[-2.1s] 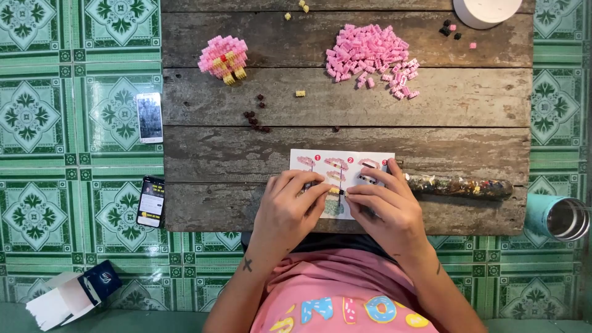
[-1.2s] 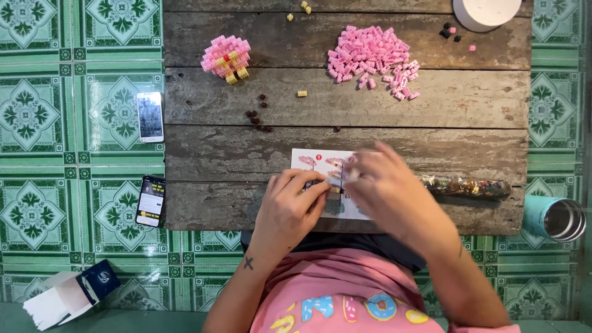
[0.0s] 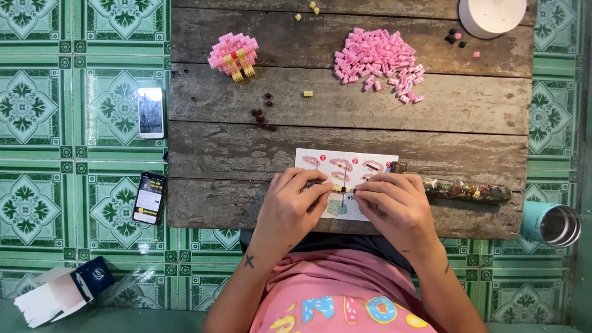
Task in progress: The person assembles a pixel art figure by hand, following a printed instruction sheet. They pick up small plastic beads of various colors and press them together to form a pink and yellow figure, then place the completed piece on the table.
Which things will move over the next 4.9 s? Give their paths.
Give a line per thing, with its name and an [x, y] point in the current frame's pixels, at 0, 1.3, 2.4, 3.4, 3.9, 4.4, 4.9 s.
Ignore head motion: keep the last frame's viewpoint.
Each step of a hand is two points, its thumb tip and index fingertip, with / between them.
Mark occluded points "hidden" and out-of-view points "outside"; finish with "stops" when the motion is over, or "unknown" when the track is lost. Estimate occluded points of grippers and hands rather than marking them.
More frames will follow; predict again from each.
left hand: [327, 188]/[331, 189] [324, 194]/[330, 177] [327, 197]/[334, 180] [275, 126]/[276, 120] [311, 187]/[315, 168] [313, 175]/[313, 170] [314, 173]/[318, 166]
right hand: [359, 191]/[355, 193] [346, 228]/[345, 206] [337, 208]/[337, 187] [321, 47]/[298, 22] [307, 71]/[308, 67] [338, 176]/[339, 177] [329, 170]/[329, 172]

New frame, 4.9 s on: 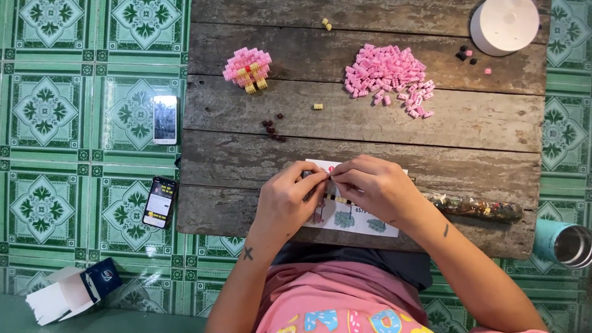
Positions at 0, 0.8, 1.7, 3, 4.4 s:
right hand: [339, 178]/[339, 181] [334, 175]/[338, 182] [478, 67]/[478, 52] [394, 166]/[393, 159] [343, 180]/[341, 180]

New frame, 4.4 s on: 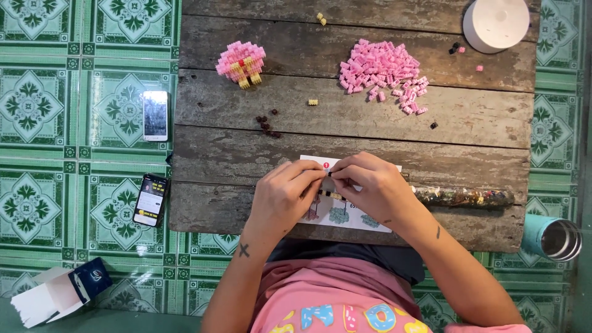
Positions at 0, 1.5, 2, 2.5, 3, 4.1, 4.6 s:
second yellow and black bead strip: [327, 173] [330, 176] [327, 175] [331, 177] [332, 177] [339, 179] [337, 179]
long yellow bead: [313, 102] [313, 102] [315, 103] [358, 129] hidden [344, 181] hidden
small yellow bead: [323, 21] [323, 18] [339, 57] [354, 95] [370, 131] stops
right hand: [339, 177]/[336, 177] [330, 28]/[332, 18] [326, 105]/[329, 100] [367, 131]/[368, 123] [381, 153]/[379, 146] [356, 185]/[351, 184] [350, 182]/[347, 181]

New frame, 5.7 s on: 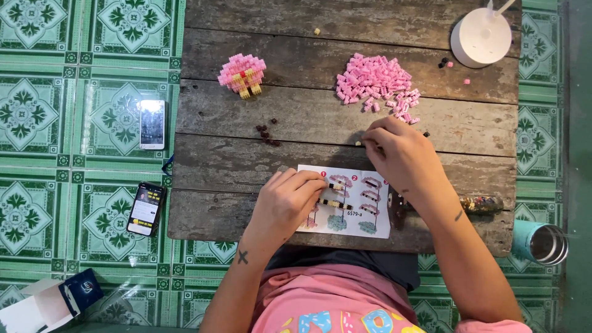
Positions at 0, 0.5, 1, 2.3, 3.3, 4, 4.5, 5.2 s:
small yellow bead: [317, 31] [317, 31] [317, 31] [317, 31] [317, 31] [317, 31] [317, 31] [312, 42]
small black bead: [426, 134] [426, 134] [426, 134] [426, 134] [363, 193] [345, 190] hidden hidden
left hand: [321, 186]/[326, 185] [321, 185]/[326, 185] [323, 186]/[325, 187] [324, 187]/[326, 189] [333, 196]/[337, 184] [340, 211]/[340, 185] [340, 211]/[341, 186] [337, 216]/[343, 192]
right hand: [370, 143]/[369, 137] [365, 157]/[364, 148] [358, 194]/[354, 192] [350, 190]/[348, 193] [368, 192]/[367, 193] [349, 192]/[346, 195] [347, 191]/[344, 195] [311, 41]/[311, 39]

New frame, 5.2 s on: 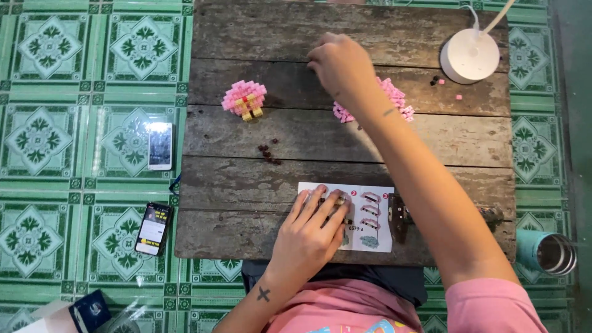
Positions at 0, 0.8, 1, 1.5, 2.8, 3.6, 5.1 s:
left hand: [340, 225]/[345, 201] [337, 227]/[340, 195] [337, 223]/[341, 195] [340, 219]/[344, 194] [334, 218]/[336, 181] [273, 159]/[276, 155] [347, 216]/[349, 193]
right hand: [309, 58]/[310, 55] [362, 207]/[358, 199] [361, 210]/[358, 203] [354, 200]/[352, 202] [347, 200]/[347, 198] [371, 201]/[367, 198] [364, 196]/[363, 198]

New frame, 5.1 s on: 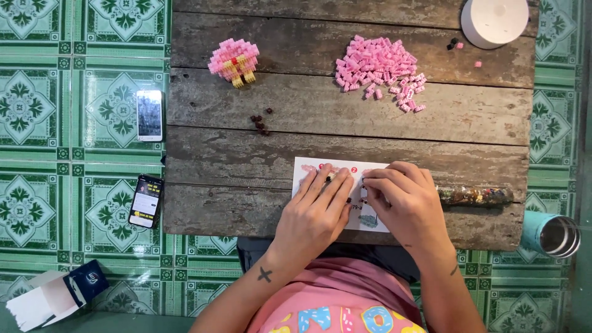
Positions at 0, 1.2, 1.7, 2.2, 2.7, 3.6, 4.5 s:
yellow and black bead strip: [335, 198] [335, 198] [335, 198] [335, 198] [337, 195] [377, 202] hidden
second yellow and black bead strip: [335, 180] [342, 184] [340, 181] [338, 183] [338, 184] [367, 193] hidden
left hand: [349, 200]/[352, 175] [348, 202]/[349, 181] [333, 204]/[333, 165] [327, 198]/[331, 176] [327, 196]/[330, 178] [359, 199]/[361, 187] [349, 113]/[350, 96]
right hand: [369, 178]/[367, 181] [360, 180]/[354, 182] [363, 181]/[358, 188] [366, 188]/[359, 187] [384, 205]/[383, 171] [406, 197]/[402, 179] [370, 103]/[372, 89]

